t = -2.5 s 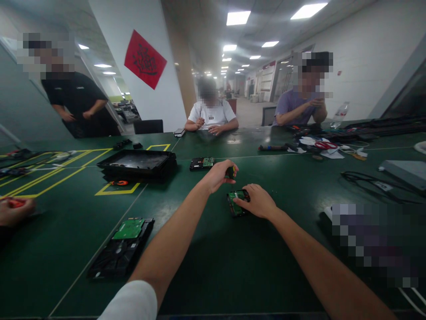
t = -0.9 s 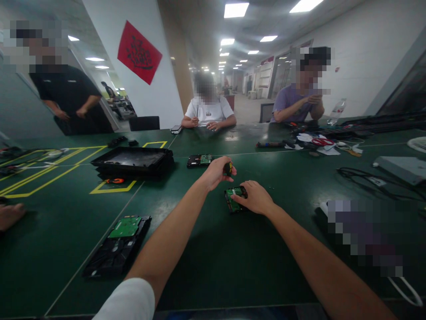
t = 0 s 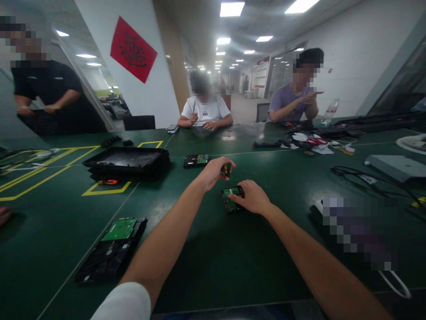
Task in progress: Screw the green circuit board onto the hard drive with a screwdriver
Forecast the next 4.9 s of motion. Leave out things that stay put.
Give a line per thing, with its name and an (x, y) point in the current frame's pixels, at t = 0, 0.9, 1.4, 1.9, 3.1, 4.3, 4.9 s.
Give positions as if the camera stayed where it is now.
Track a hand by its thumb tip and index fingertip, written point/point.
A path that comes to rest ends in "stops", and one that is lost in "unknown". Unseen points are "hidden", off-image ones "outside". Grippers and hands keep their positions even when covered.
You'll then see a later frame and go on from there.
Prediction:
left hand: (230, 160)/(234, 165) (232, 160)/(235, 166) (231, 160)/(234, 165) (231, 158)/(235, 164) (230, 155)/(232, 159) (227, 156)/(231, 160) (227, 153)/(226, 159)

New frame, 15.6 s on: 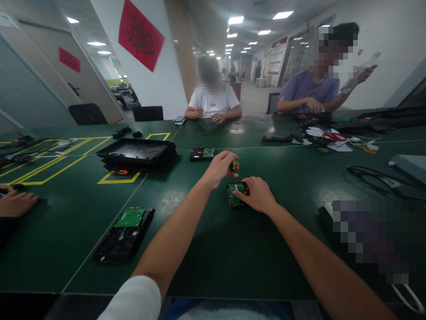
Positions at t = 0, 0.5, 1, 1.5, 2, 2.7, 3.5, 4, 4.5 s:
left hand: (237, 155)/(238, 158) (237, 155)/(239, 161) (236, 155)/(238, 160) (237, 156)/(238, 160) (237, 156)/(238, 160) (235, 154)/(237, 158) (234, 154)/(236, 158) (238, 156)/(241, 160) (245, 156)/(247, 161)

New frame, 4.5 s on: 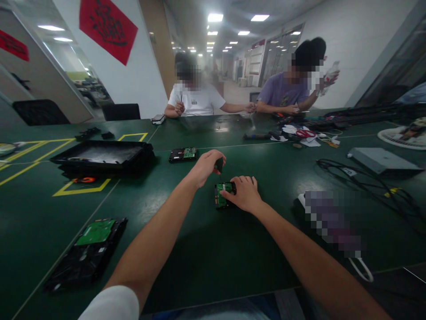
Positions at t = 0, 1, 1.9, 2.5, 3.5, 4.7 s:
right hand: (221, 190)/(230, 183) (225, 213)/(220, 194) (227, 208)/(221, 195) stops

